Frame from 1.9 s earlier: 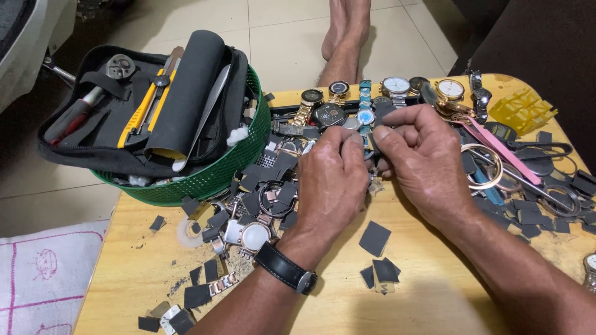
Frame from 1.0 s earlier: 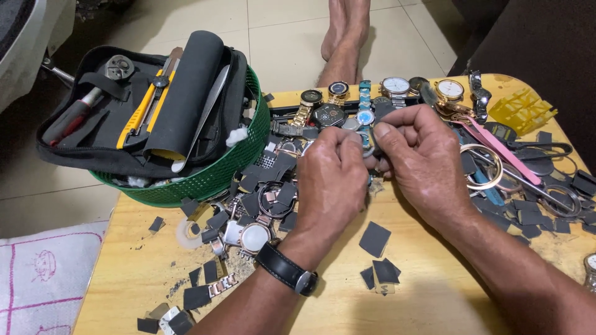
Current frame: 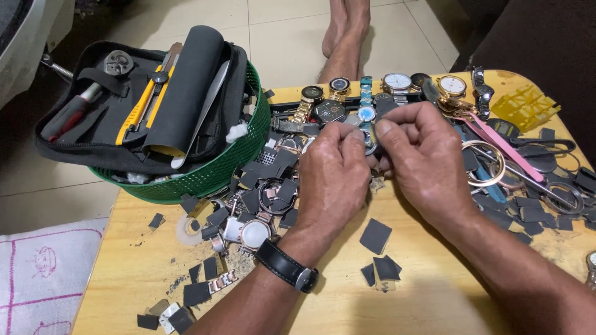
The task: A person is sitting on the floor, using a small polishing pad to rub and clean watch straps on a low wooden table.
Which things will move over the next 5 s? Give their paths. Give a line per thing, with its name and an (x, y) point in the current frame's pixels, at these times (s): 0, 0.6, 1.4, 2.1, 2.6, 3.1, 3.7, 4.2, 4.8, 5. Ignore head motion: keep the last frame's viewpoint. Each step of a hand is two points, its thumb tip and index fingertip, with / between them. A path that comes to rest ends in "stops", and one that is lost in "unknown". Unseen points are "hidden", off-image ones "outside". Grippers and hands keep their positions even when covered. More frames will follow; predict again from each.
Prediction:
right hand: (383, 132)/(385, 124) (381, 133)/(383, 127) (379, 135)/(381, 129) (389, 131)/(395, 114) (382, 136)/(384, 122) (381, 132)/(387, 121) (381, 132)/(388, 118) (384, 134)/(388, 120) stops

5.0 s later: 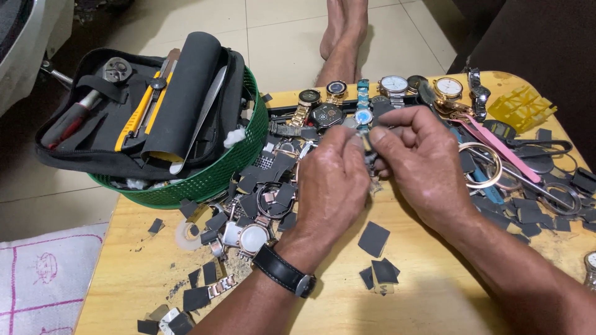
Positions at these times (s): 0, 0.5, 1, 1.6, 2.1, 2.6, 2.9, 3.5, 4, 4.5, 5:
right hand: (378, 139)/(381, 122) (378, 140)/(376, 129) (378, 138)/(373, 125) (379, 134)/(380, 124) (378, 137)/(377, 127) (374, 144)/(373, 134) (375, 144)/(367, 134) (377, 143)/(375, 122) (381, 135)/(383, 116) (375, 147)/(376, 121) (381, 136)/(383, 115)

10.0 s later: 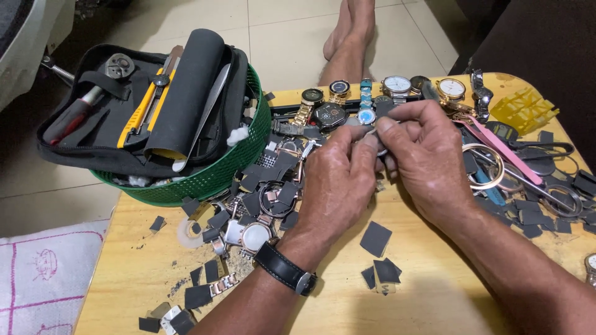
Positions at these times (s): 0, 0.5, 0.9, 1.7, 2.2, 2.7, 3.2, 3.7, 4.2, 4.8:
small dark polishing pad: (377, 132) (378, 128) (375, 136) (370, 140) (368, 141) (374, 135) (377, 128) (372, 137) stops
left hand: (371, 143)/(374, 137) (366, 147)/(373, 145) (360, 145)/(364, 138) (359, 141)/(364, 138) (358, 142)/(362, 140) (365, 146)/(371, 146) (366, 146)/(371, 147) (364, 147)/(371, 149) (361, 144)/(366, 144) (360, 141)/(365, 138)
right hand: (385, 130)/(389, 116) (387, 125)/(391, 116) (384, 132)/(389, 111) (381, 135)/(383, 125) (376, 143)/(372, 126) (383, 132)/(384, 121) (385, 124)/(388, 116) (381, 133)/(386, 116) (381, 135)/(387, 114) (379, 138)/(386, 114)

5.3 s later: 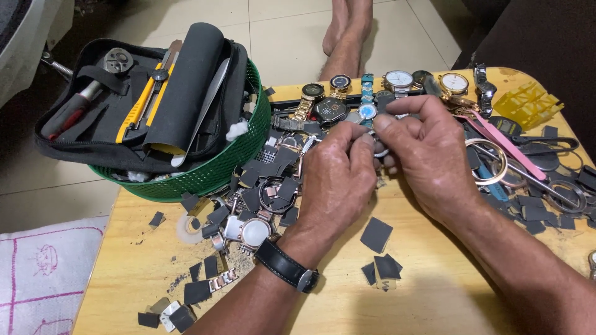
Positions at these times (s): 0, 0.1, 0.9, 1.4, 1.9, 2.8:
left hand: (365, 144)/(372, 146) (364, 140)/(371, 143) (361, 139)/(366, 135) (363, 140)/(371, 134) (364, 141)/(364, 132) (362, 138)/(369, 131)
right hand: (384, 127)/(389, 107) (381, 131)/(386, 109) (377, 136)/(386, 110) (387, 121)/(391, 110) (388, 129)/(392, 109) (383, 132)/(381, 128)

